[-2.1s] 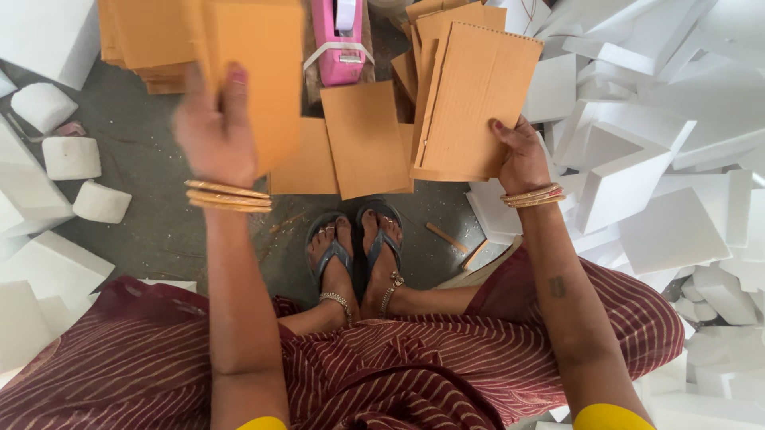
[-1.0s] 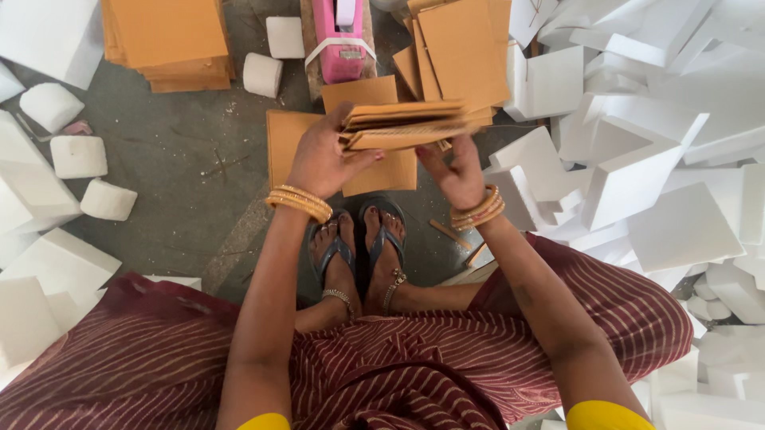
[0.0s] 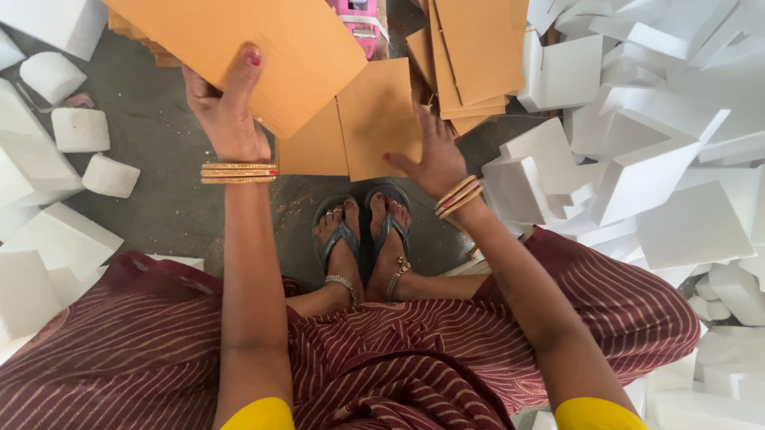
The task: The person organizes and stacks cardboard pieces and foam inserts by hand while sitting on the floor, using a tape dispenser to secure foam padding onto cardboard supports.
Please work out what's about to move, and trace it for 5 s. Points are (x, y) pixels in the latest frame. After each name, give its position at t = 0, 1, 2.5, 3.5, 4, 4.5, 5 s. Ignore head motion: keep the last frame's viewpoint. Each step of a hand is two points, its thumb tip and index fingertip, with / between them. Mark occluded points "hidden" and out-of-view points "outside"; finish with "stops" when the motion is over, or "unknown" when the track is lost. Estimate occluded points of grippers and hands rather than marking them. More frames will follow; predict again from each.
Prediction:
bundle of brown cardboard sheets: (251, 48) (276, 47) (355, 86) (367, 87) (383, 101) (386, 114) (390, 114)
small brown cardboard sheet: (378, 119) (366, 136) hidden hidden hidden hidden hidden
left hand: (254, 56)/(229, 46) (284, 60)/(257, 46) (353, 101)/(335, 83) (363, 106)/(347, 86) (369, 136)/(344, 96) (378, 146)/(352, 97) (376, 135)/(356, 102)
right hand: (382, 156)/(420, 100) (359, 201)/(368, 136) (465, 98)/(478, 85) (477, 68)/(516, 40) (394, 148)/(398, 116) (383, 143)/(390, 120) (387, 142)/(394, 121)

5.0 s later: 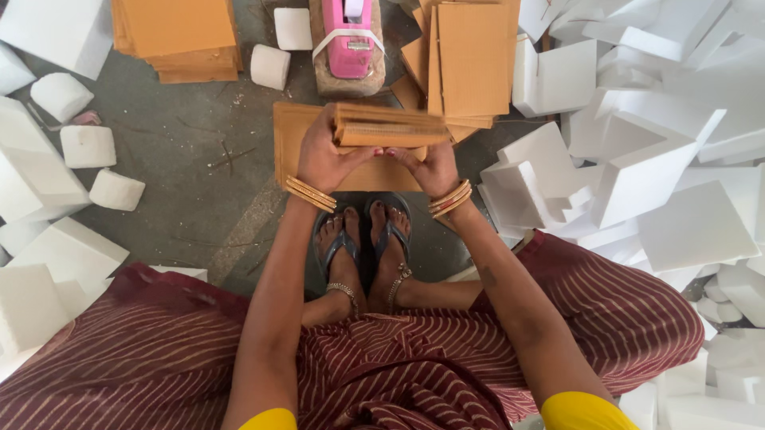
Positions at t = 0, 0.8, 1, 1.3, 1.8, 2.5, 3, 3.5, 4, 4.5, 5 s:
bundle of brown cardboard sheets: (390, 127) (359, 146) (352, 145) (352, 144) (367, 145) stops
second bundle of brown cardboard sheets: (473, 60) (473, 60) (473, 60) (473, 60) (473, 60) (460, 61) outside outside (348, 8) (376, 44) (430, 53)
few small brown cardboard pieces: hidden hidden hidden hidden hidden (526, 1) (526, 1) (482, 30) (485, 10) outside (478, 23)
left hand: (377, 147)/(357, 116) (313, 118)/(302, 102) (321, 134)/(296, 96) (311, 130)/(284, 89) (332, 113)/(317, 84) (455, 87)/(430, 58) (382, 42)/(365, 24) (303, 80)/(293, 64) (322, 88)/(312, 69) (360, 98)/(344, 86) (423, 131)/(416, 104)
right hand: (388, 153)/(394, 133) (392, 174)/(362, 151) (383, 199)/(356, 157) (377, 210)/(353, 154) (468, 105)/(500, 77) (464, 97)/(491, 73) (520, 30)/(510, 25) (485, 66)/(511, 55) (467, 70)/(483, 48) (552, 32)/outside (465, 142)/(451, 99)

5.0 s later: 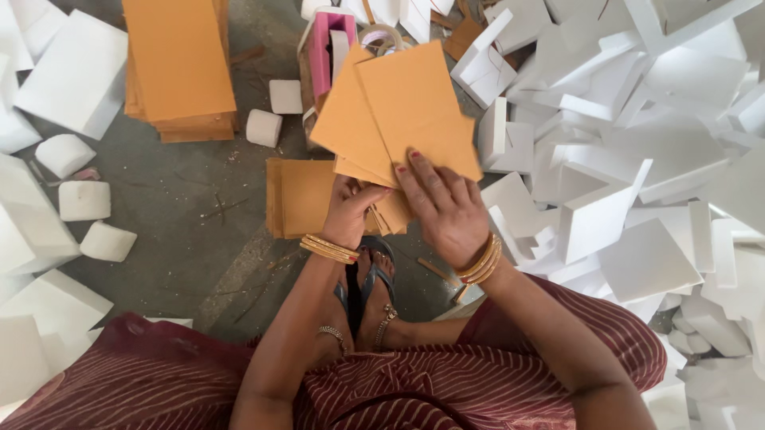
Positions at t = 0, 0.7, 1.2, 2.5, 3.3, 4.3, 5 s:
second bundle of brown cardboard sheets: (382, 125) (392, 145) (373, 155) (406, 178) (381, 175) (372, 172) (341, 170)
few small brown cardboard pieces: (412, 110) (389, 129) (365, 132) (411, 174) hidden hidden hidden
left hand: (385, 187)/(379, 164) (375, 176)/(381, 169) (356, 169)/(356, 161) (350, 170)/(372, 162) (381, 186)/(353, 160) (363, 197)/(341, 152) (188, 126)/(189, 121)
right hand: (422, 198)/(405, 162) (455, 169)/(479, 133) (454, 188)/(432, 192) (458, 182)/(461, 169) (399, 214)/(409, 172) (367, 198)/(370, 182) (364, 166)/(355, 138)

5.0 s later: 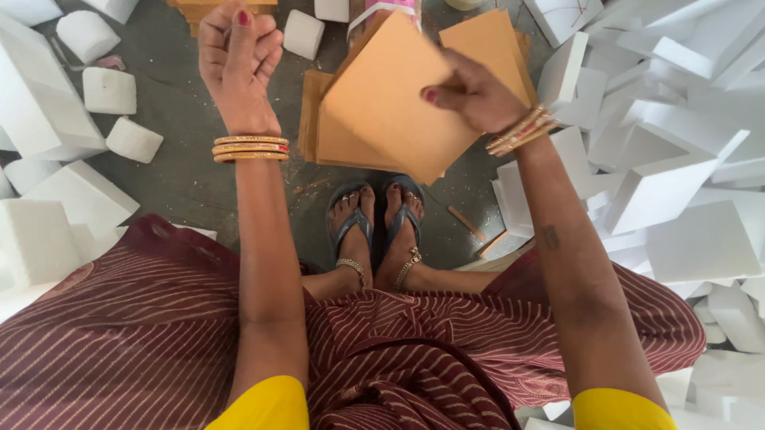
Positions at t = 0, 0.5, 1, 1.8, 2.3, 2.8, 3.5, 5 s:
bundle of brown cardboard sheets: (341, 134) (360, 129) (376, 126) (427, 95) (496, 72) (481, 75) (498, 64) (498, 64)
second bundle of brown cardboard sheets: (400, 98) (387, 124) (373, 116) (430, 86) (507, 61) (492, 67) (508, 55) (508, 55)
left hand: (243, 20)/(243, 16) (356, 112)/(321, 67) (348, 118)/(313, 85) (403, 78)/(384, 42) (486, 37)/outside (467, 52)/(458, 2) (362, 78)/(352, 45) (328, 122)/(291, 80)
right hand: (427, 97)/(420, 63) (382, 110)/(375, 82) (423, 130)/(452, 103) (474, 113)/(477, 95) (525, 103)/(510, 104) (500, 109)/(495, 114) (522, 115)/(571, 98) (469, 94)/(498, 40)

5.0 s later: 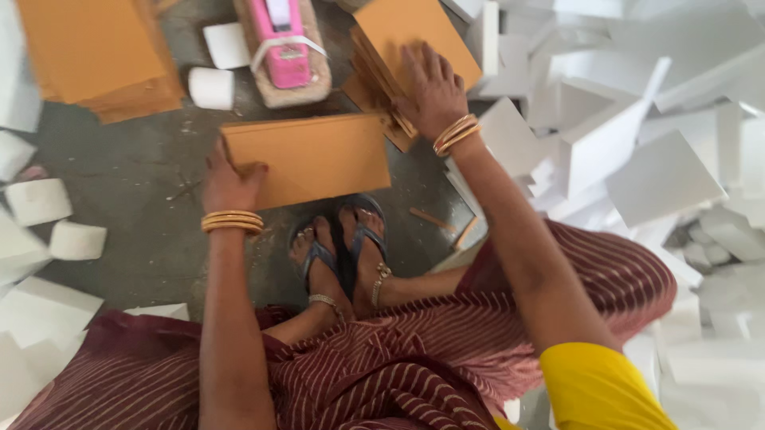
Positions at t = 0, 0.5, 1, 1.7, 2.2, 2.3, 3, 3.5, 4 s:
white L-shaped foam insert: (604, 131) (604, 131) (707, 83) (334, 164) (344, 160) stops
long creased brown cardboard sheet: (311, 159) (311, 159) (311, 159) (311, 159) (266, 161) (266, 161) (265, 158) (248, 163) (252, 158)
left hand: (265, 167)/(217, 137) (267, 166)/(222, 136) (264, 166)/(227, 143) (245, 158)/(224, 145) (235, 152)/(228, 148) (236, 152)/(228, 148) (243, 146)/(226, 139) (312, 149)/(274, 121) (314, 152)/(272, 117)
right hand: (396, 102)/(408, 44) (554, 133)/(604, 85) outside (367, 121)/(368, 97) (380, 130)/(383, 113) (381, 130)/(384, 114) (370, 130)/(376, 113) (368, 125)/(377, 108) (368, 132)/(378, 120)

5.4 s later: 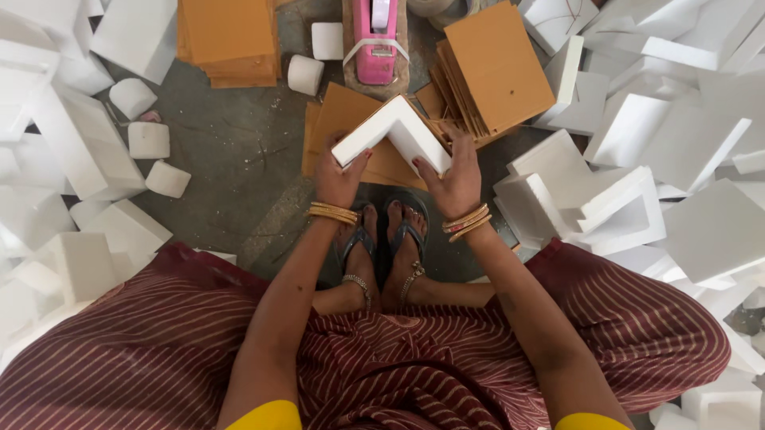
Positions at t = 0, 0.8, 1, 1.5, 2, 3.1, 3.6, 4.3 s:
white L-shaped foam insert: (394, 125) (388, 138) (395, 135) (397, 140) (396, 136) (361, 142) (391, 118) (395, 116)
brown cardboard rectangle: (500, 67) (500, 67) (500, 67) (498, 47) (505, 32) (400, 132) (391, 154) (390, 150)
left hand: (366, 152)/(350, 137) (388, 122)/(372, 90) (394, 117)/(384, 78) (395, 122)/(388, 88) (394, 120)/(383, 92) (398, 80)/(400, 90) (409, 133)/(400, 93) (392, 131)/(386, 88)
right hand: (416, 163)/(444, 131) (399, 166)/(419, 165) (418, 151)/(446, 145) (471, 102)/(525, 41) (475, 91)/(537, 32) (409, 146)/(416, 124) (397, 141)/(430, 105) (395, 132)/(398, 104)

